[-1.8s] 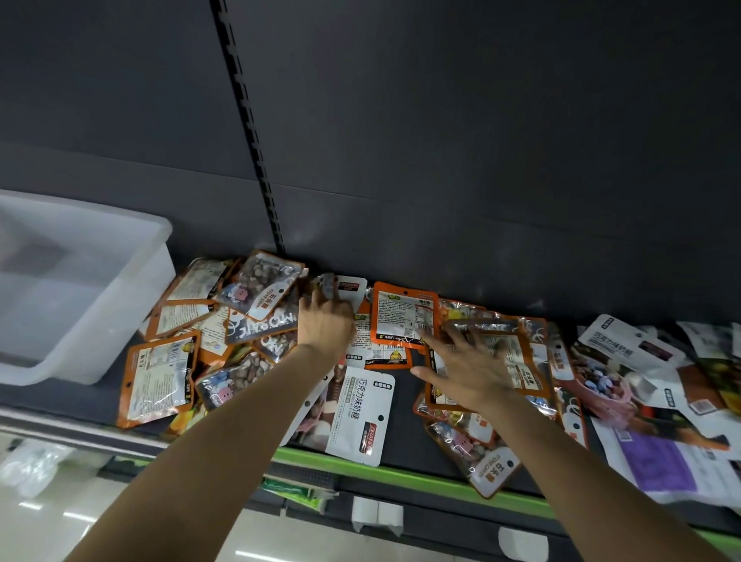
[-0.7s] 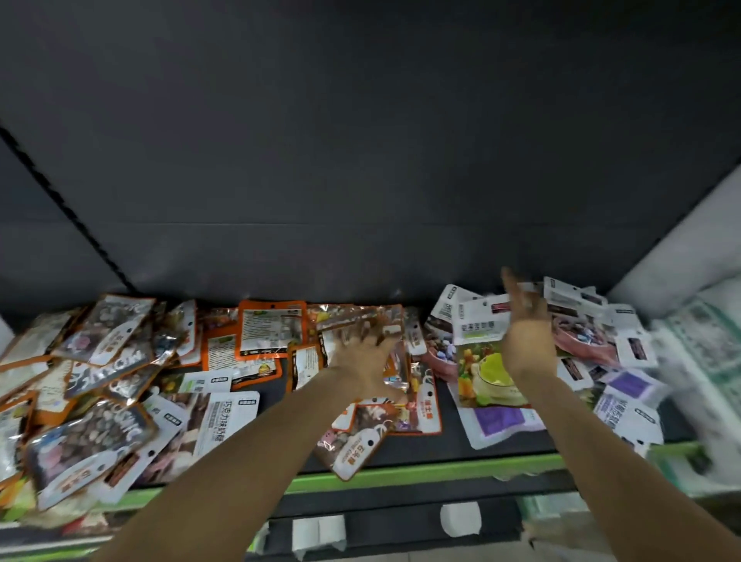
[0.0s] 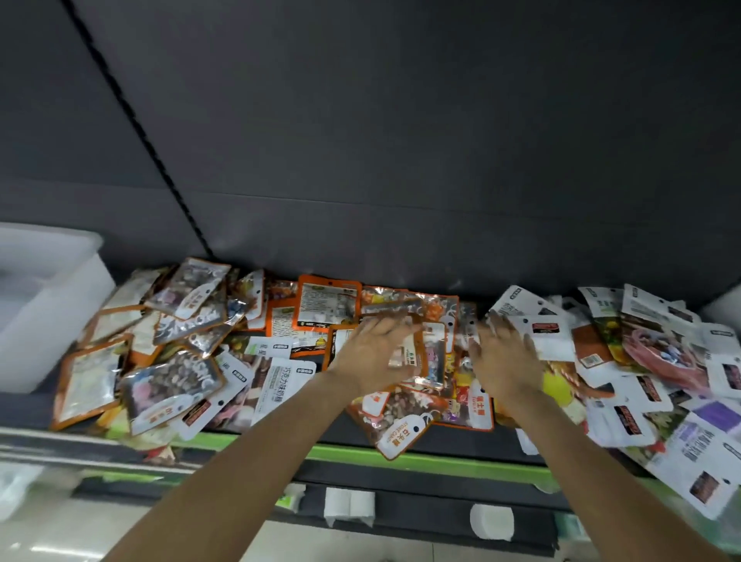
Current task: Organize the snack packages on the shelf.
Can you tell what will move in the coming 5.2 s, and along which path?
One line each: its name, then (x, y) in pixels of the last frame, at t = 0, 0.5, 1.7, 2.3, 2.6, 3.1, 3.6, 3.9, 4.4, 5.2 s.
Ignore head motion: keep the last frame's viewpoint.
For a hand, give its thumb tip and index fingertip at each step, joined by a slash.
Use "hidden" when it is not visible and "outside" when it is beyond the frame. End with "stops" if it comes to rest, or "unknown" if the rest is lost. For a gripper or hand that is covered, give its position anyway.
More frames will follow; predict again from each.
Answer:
white and pink chocolate candy pouch: (272, 392) (261, 402) (311, 352) (323, 353) (427, 330) (661, 355) (659, 353) (657, 352) hidden hidden
white and green fruit candy pouch: (264, 346) (264, 346) (272, 389) (304, 331) (376, 300) (559, 312) (544, 327) (551, 328) stops
clear stone candy packet: (189, 287) (189, 287) (189, 287) (189, 287) (189, 287) (189, 287) (189, 287) (189, 287) (189, 287) (249, 286)
left hand: (416, 365)/(419, 318) (225, 403)/(228, 334) (274, 363)/(276, 338) (292, 298)/(287, 295) (374, 251)/(371, 256) (549, 269)/(539, 269) (546, 341)/(533, 308) (413, 321)/(410, 315) (135, 322)/(143, 305) (143, 312)/(136, 277)
right hand: (469, 335)/(474, 313) (276, 376)/(292, 345) (364, 334)/(371, 328) (366, 312)/(370, 316) (467, 278)/(464, 282) (688, 375)/(700, 348) (608, 346)/(598, 320) (485, 322)/(472, 303) (213, 318)/(212, 305) (230, 313)/(245, 273)

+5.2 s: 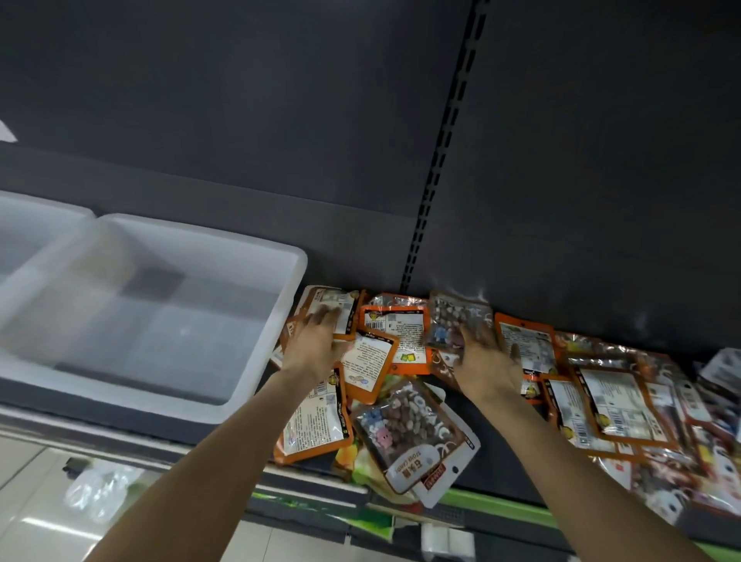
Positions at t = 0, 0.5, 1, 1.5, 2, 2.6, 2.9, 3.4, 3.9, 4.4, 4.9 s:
clear stone candy packet: (459, 323) (492, 336) (494, 336) (494, 336) (494, 336) (494, 336) hidden hidden hidden hidden (492, 336)
orange-edged snack packet: (329, 311) (339, 317) (327, 286) (358, 312) (432, 287) (527, 374) (525, 372) (521, 368) hidden hidden hidden
orange-edged snack packet: (397, 336) (397, 336) (390, 332) (405, 345) (514, 326) (562, 364) (565, 365) (565, 365) (565, 365) hidden hidden
clear colorful candy packet: hidden hidden hidden hidden hidden (371, 319) (371, 319) (365, 318) (406, 301) (526, 333) (540, 339)
clear colorful candy packet: hidden hidden hidden hidden hidden (420, 331) (420, 331) (410, 335) (465, 320) (587, 365) (592, 365)
left hand: (352, 340)/(338, 301) (341, 338)/(341, 305) (303, 309)/(305, 283) (371, 321)/(367, 303) (409, 282)/(413, 277) (535, 376)/(540, 352) (371, 347)/(362, 329) (369, 333)/(342, 301) (393, 281)/(386, 275) (509, 324)/(505, 318) (392, 355)/(386, 334)
right hand: (451, 353)/(463, 311) (441, 357)/(442, 327) (394, 336)/(413, 294) (418, 331)/(423, 315) (563, 320)/(565, 320) (591, 367)/(583, 337) (458, 344)/(453, 311) (433, 310)/(426, 306) (499, 308)/(496, 302) (643, 367)/(648, 346) (495, 363)/(489, 337)

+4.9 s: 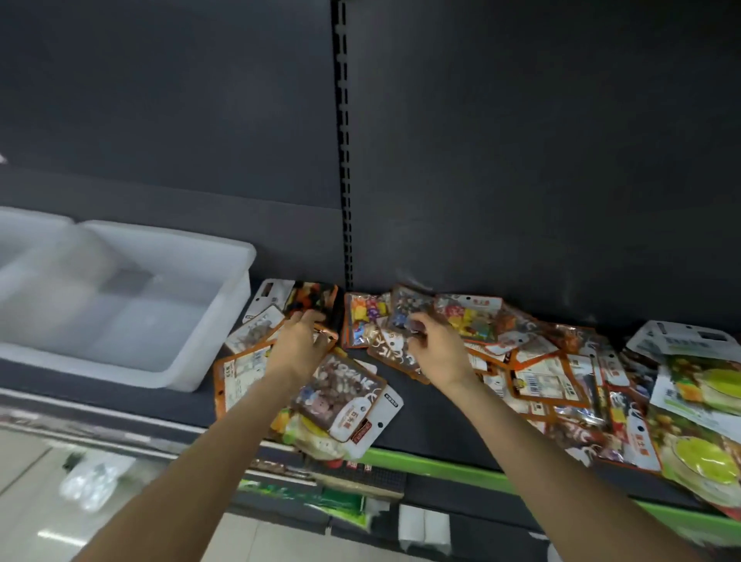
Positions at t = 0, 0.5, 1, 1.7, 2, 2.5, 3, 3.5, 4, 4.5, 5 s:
white and green fruit candy pouch: (361, 429) (361, 429) (361, 429) (361, 429) (361, 429) (361, 429) (330, 385) (397, 368) outside outside outside
white and green fruit candy pouch: (310, 438) (310, 438) (310, 438) (310, 438) (310, 438) (310, 438) (287, 402) (311, 348) (663, 359) outside hidden
clear stone candy packet: (338, 394) (331, 396) (400, 333) (466, 321) (481, 324) stops
orange-edged snack packet: (243, 380) (246, 383) (243, 366) (377, 326) (372, 336) (417, 321) stops
orange-edged snack packet: (310, 338) (293, 345) (293, 345) (293, 345) (293, 342) (303, 340) stops
left hand: (321, 330)/(319, 314) (284, 387)/(271, 338) (293, 391)/(280, 331) (417, 354)/(422, 314) (310, 365)/(316, 339) (296, 449)/(303, 371) (272, 397)/(278, 395) (321, 306)/(327, 309) (662, 309)/(668, 316) (718, 382)/(715, 380) (645, 371)/(641, 352)
right hand: (410, 333)/(408, 312) (315, 386)/(343, 343) (419, 315)/(424, 296) (461, 338)/(469, 304) (380, 361)/(387, 321) (386, 356)/(407, 323) (340, 422)/(353, 374) (427, 318)/(421, 318) outside outside (716, 386)/(694, 359)

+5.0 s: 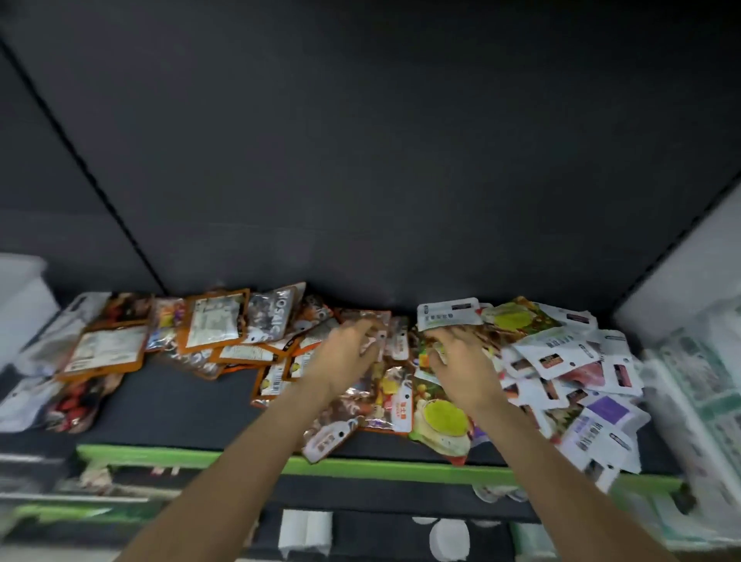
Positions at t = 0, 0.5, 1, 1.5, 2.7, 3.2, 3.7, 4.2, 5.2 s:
white berry candy pouch: (106, 311) (106, 311) (106, 311) (106, 311) (108, 308) (145, 346) (135, 343) (237, 319) (511, 328)
white berry candy pouch: (58, 403) (58, 403) (58, 403) (58, 403) (58, 403) (51, 410) (18, 391) (139, 322) (462, 330)
orange-edged snack packet: (106, 349) (106, 349) (111, 373) (101, 390) (107, 393) stops
left hand: (374, 340)/(380, 324) (32, 397)/(46, 378) (36, 422)/(31, 361) (31, 407)/(36, 361) (45, 372)/(42, 341) (33, 430)/(27, 381) outside (97, 297)/(117, 288) (457, 364)/(469, 355)
right hand: (431, 346)/(425, 326) (123, 368)/(128, 339) (44, 413)/(82, 359) (47, 385)/(82, 373) (95, 299)/(104, 288) (129, 341)/(131, 335) (114, 340)/(111, 339) (228, 320)/(224, 319) (508, 355)/(499, 332)

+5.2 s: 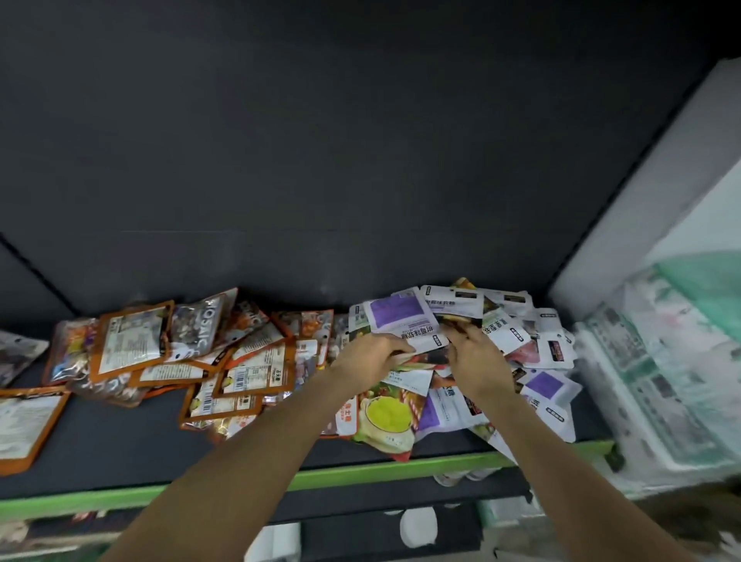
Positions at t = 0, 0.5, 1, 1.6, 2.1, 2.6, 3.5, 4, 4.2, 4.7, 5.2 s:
white berry candy pouch: (454, 315) (439, 321) stops
white berry candy pouch: (405, 322) (376, 329) stops
clear stone candy packet: (201, 323) (201, 323) (177, 333) (30, 368) outside outside stops
orange-edged snack packet: (132, 340) (132, 340) (78, 342) outside hidden hidden hidden hidden hidden hidden hidden
clear colorful candy packet: hidden hidden hidden (144, 321) (56, 342) (41, 352) outside stops
orange-edged snack packet: hidden hidden hidden hidden hidden hidden (197, 337) (202, 336) (143, 344) (105, 334) (113, 338)
orange-edged snack packet: hidden (252, 371) (252, 371) (252, 371) (252, 371) (252, 371) (252, 371) (252, 371) (252, 371) (117, 394) (57, 402)
left hand: (400, 358)/(412, 347) (198, 356)/(208, 337) (95, 372)/(94, 328) (48, 374)/(61, 339) (2, 398)/(17, 356) (90, 380)/(99, 333) (38, 395)/(55, 348) (98, 402)/(110, 347) (94, 376)/(113, 337) (116, 355)/(124, 337) (145, 405)/(160, 348)
right hand: (449, 343)/(440, 321) (285, 340)/(275, 313) (148, 362)/(171, 320) (85, 355)/(94, 316) (60, 396)/(79, 347) (163, 362)/(196, 322) (94, 386)/(130, 343) (170, 372)/(207, 331) (124, 385)/(142, 349) (136, 382)/(164, 355) (192, 382)/(223, 360)

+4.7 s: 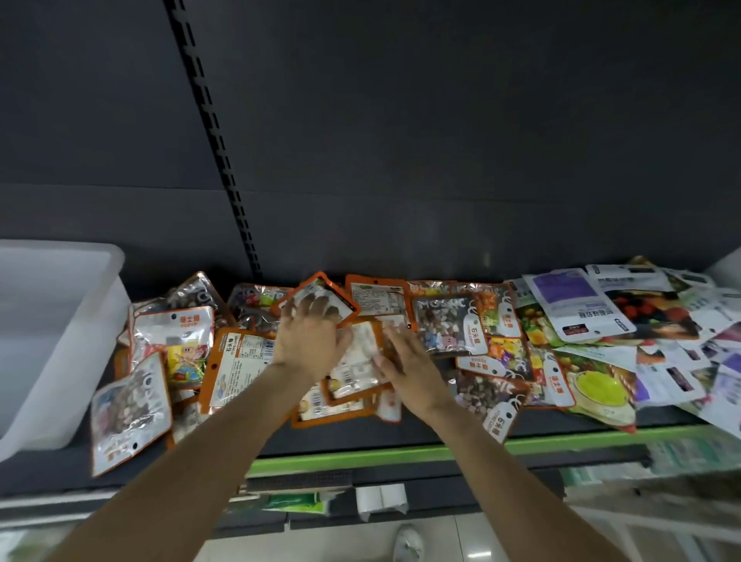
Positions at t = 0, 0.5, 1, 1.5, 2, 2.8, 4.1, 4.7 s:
white and green fruit candy pouch: (599, 386) (599, 386) (599, 386) (599, 386) (588, 388) (570, 391) (559, 410) hidden
white berry candy pouch: (577, 304) (577, 304) (577, 304) (577, 304) (577, 304) (627, 315) (655, 329) (655, 329)
orange-edged snack packet: (353, 362) (298, 367) (300, 376) stops
clear colorful candy packet: (546, 378) (546, 378) (552, 381) (557, 384) (568, 387) (524, 369) (478, 375) (478, 375)
left hand: (347, 323)/(335, 305) (378, 373)/(373, 317) (474, 395)/(465, 329) (476, 381)/(474, 326) (479, 400)/(458, 342) (529, 388)/(505, 332) (628, 403)/(589, 327) (623, 401)/(615, 317)
right hand: (376, 351)/(380, 324) (416, 352)/(423, 331) (497, 355)/(493, 328) (537, 358)/(536, 322) (564, 352)/(555, 318) (568, 386)/(568, 329) (669, 371)/(683, 303) (677, 366)/(668, 309)

